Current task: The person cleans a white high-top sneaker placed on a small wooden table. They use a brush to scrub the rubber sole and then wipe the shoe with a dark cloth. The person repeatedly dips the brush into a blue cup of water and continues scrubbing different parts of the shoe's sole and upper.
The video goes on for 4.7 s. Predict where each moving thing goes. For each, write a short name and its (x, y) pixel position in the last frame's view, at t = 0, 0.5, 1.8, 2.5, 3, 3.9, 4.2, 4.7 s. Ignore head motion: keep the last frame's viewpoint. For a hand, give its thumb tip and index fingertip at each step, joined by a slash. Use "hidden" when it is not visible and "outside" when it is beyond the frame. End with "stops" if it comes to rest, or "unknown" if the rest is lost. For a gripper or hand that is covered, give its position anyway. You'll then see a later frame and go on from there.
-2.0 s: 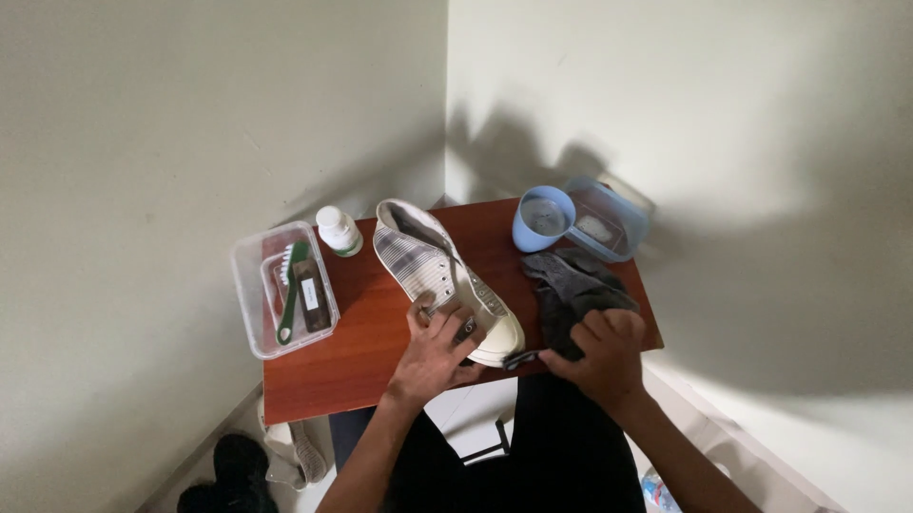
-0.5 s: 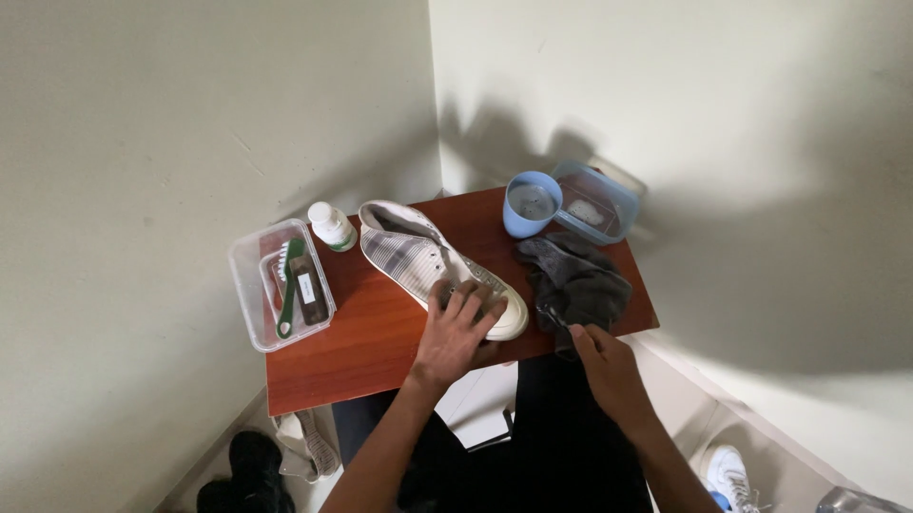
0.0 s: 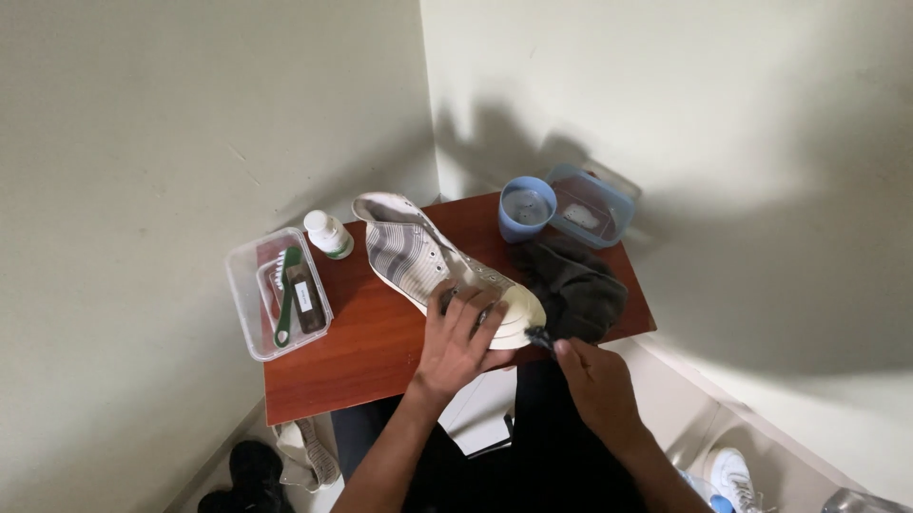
black toothbrush: (562, 348) (595, 306) (609, 270) (594, 269) (622, 265) (592, 283) (625, 259) (612, 246)
left hand: (517, 358)/(506, 302) (519, 356)/(500, 304) (524, 335)/(499, 287) (543, 322)/(505, 279) (524, 316)/(480, 284) (519, 312)/(497, 280) (537, 321)/(506, 281) (529, 328)/(500, 289)
right hand: (562, 343)/(577, 378) (560, 308)/(594, 319) (542, 274)/(597, 285) (532, 274)/(583, 288) (567, 260)/(619, 290) (521, 290)/(566, 309) (553, 255)/(601, 281) (551, 237)/(593, 273)

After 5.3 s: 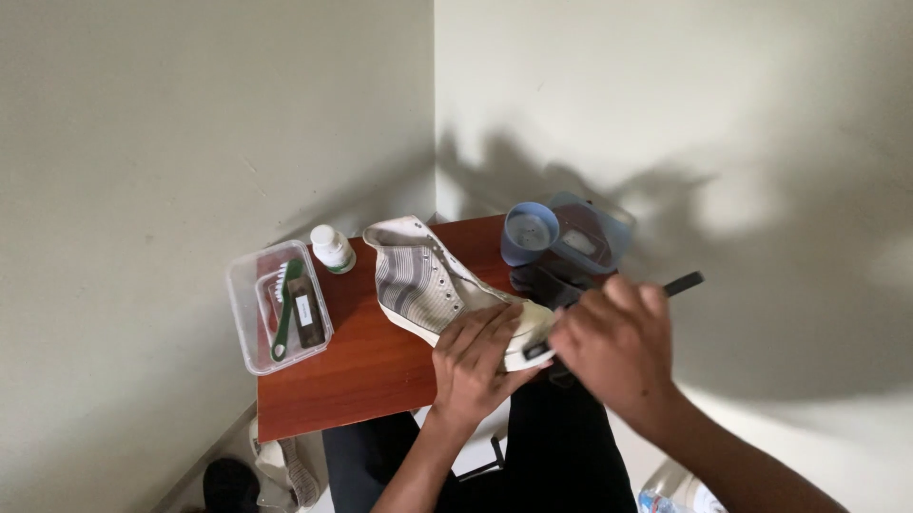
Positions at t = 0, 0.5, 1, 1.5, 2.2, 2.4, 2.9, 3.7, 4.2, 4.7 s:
white plaid high-top sneaker: (449, 296) (451, 297) (445, 297) (442, 301) (456, 303) (467, 308) stops
black toothbrush: (612, 315) (631, 300) (611, 296) (595, 293) (590, 308) (607, 302) (618, 308) (625, 325) (621, 334) (638, 327)
left hand: (551, 360)/(520, 318) (538, 342)/(501, 307) (534, 346)/(498, 307) (524, 363)/(493, 317) (540, 385)/(527, 332) (566, 373)/(537, 342) (561, 363)/(529, 332) (546, 369)/(513, 329) (551, 390)/(532, 341) (576, 363)/(543, 334)
right hand: (561, 308)/(577, 333) (584, 279)/(607, 315) (568, 280)/(596, 320) (546, 295)/(578, 318) (545, 312)/(579, 340) (556, 310)/(586, 325) (576, 304)/(603, 332) (578, 320)/(605, 353) (570, 324)/(599, 360) (588, 323)/(613, 353)

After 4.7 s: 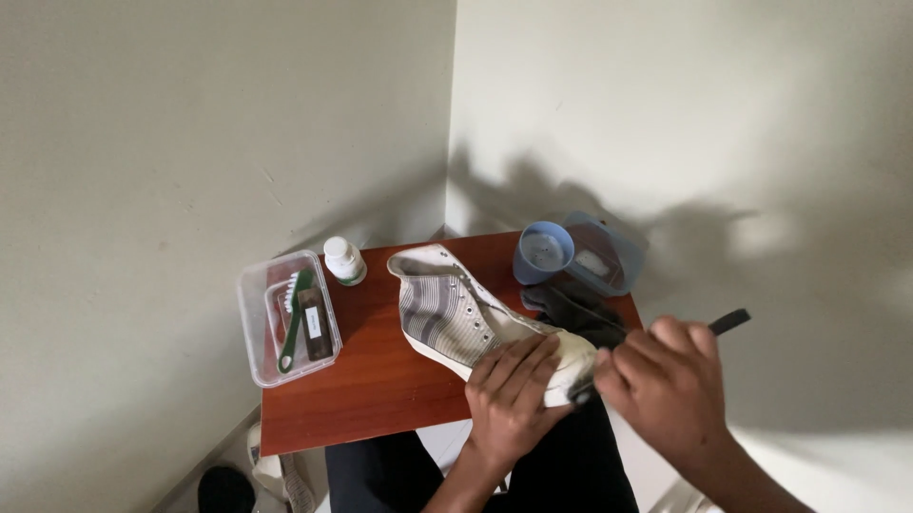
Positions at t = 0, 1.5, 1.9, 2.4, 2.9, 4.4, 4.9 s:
white plaid high-top sneaker: (482, 323) (461, 335) (471, 331) (474, 332) (473, 332) (467, 322) (474, 320)
black toothbrush: (658, 355) (675, 345) (652, 362) (663, 348) (668, 342) (626, 363) (671, 350)
left hand: (594, 389)/(560, 358) (561, 396)/(528, 359) (565, 406)/(537, 361) (578, 396)/(546, 366) (575, 396)/(540, 364) (544, 398)/(519, 351) (567, 390)/(539, 356)
right hand: (605, 348)/(630, 380) (620, 340)/(646, 373) (591, 367)/(621, 392) (615, 339)/(638, 374) (632, 332)/(650, 367) (582, 348)/(597, 377) (627, 331)/(641, 366)

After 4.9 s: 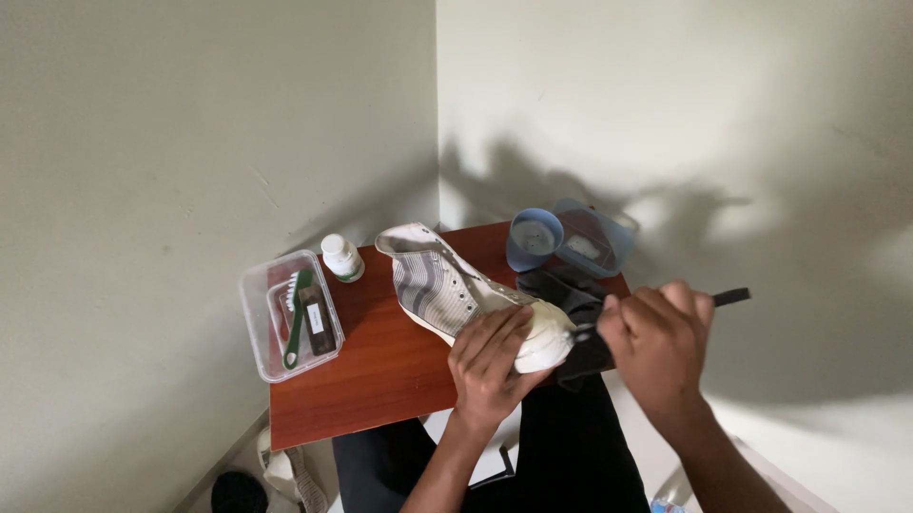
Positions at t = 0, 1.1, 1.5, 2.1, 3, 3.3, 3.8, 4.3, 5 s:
white plaid high-top sneaker: (468, 296) (480, 300) (479, 300) (459, 303) (456, 309) (457, 307) (463, 303) (460, 305) (457, 316)
black toothbrush: (656, 315) (670, 313) (663, 317) (627, 337) (616, 340) (633, 335) (641, 324) (634, 322) (616, 354)
left hand: (559, 356)/(531, 328) (578, 359)/(555, 333) (576, 360)/(555, 336) (548, 364)/(517, 331) (545, 377)/(513, 340) (543, 374)/(515, 336) (555, 365)/(528, 313) (561, 369)/(536, 325) (545, 394)/(527, 351)
right hand: (613, 300)/(629, 333) (619, 299)/(637, 333) (615, 305)/(632, 337) (585, 326)/(600, 356) (572, 331)/(593, 360) (581, 322)/(601, 354) (589, 310)/(612, 340) (583, 312)/(600, 337) (574, 342)/(592, 369)

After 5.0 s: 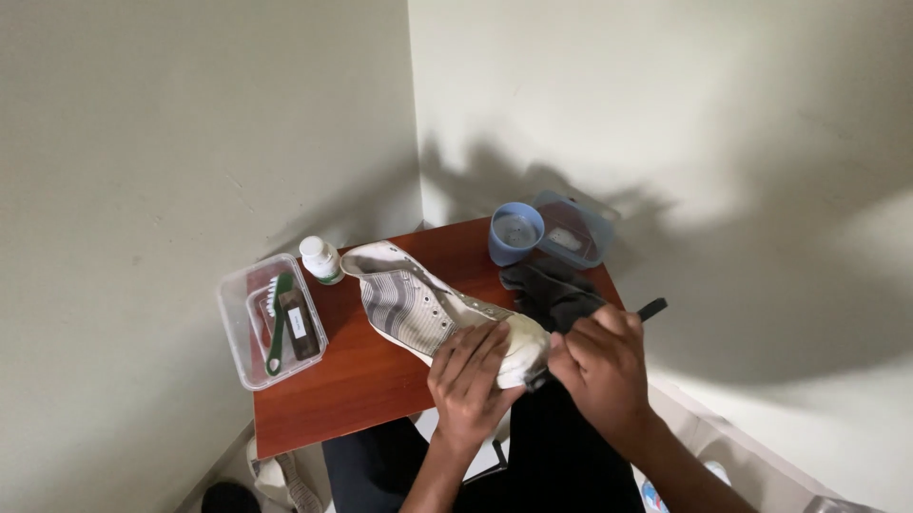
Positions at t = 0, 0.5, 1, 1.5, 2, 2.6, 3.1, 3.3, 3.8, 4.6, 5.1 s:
white plaid high-top sneaker: (439, 313) (430, 323) (429, 324) (440, 308) (421, 302) (428, 300) (428, 301) (428, 301) (428, 301) (420, 301) (414, 299)
black toothbrush: (596, 343) (581, 358) (606, 327) (621, 316) (594, 311) (612, 262) (607, 243) (600, 241) (590, 234) stops
dark gray cloth: (553, 296) (553, 296) (553, 296) (553, 296) (553, 296) (553, 296) (606, 295) (605, 302) (586, 293) (550, 315) (529, 323)
left hand: (529, 388)/(510, 345) (510, 403)/(488, 357) (513, 401)/(485, 363) (513, 382)/(502, 355) (466, 366)/(482, 340) (543, 357)/(534, 312) (586, 290)/(580, 271) (576, 295)/(571, 279) (562, 322)/(560, 319) (430, 366)/(443, 343) (431, 366)/(441, 347)
right hand: (557, 334)/(576, 360) (546, 355)/(570, 387) (578, 315)/(600, 350) (617, 307)/(619, 314) (595, 316)/(590, 311) (620, 269)/(612, 253) (596, 236)/(587, 231) (585, 239)/(575, 234) (572, 344)/(586, 307) (480, 377)/(491, 340) (463, 395)/(499, 348)

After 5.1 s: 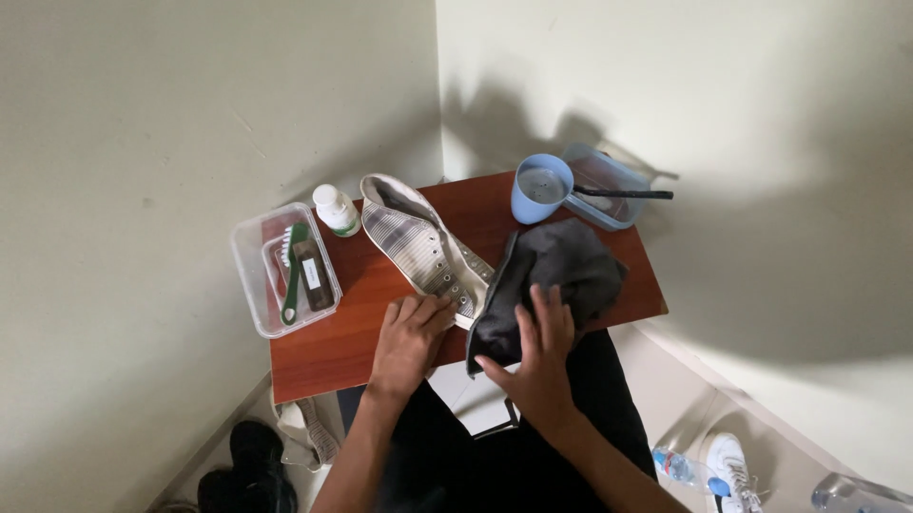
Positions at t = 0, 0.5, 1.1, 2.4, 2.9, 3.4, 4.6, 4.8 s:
dark gray cloth: (551, 282) (559, 276) (565, 275) (564, 281) (577, 285) (650, 247) (611, 268) (575, 293)
left hand: (445, 323)/(456, 305) (458, 315)/(463, 312) (457, 323)/(463, 312) (454, 326)/(459, 313) (530, 351)/(515, 312) (569, 305)/(571, 296) (544, 293)/(541, 277) (518, 339)/(509, 318)
right hand: (475, 354)/(516, 308) (465, 332)/(489, 281) (525, 290)/(526, 277) (533, 318)/(517, 301) (598, 257)/(598, 228) (722, 217)/(737, 206) (676, 232)/(674, 216) (605, 278)/(611, 242)

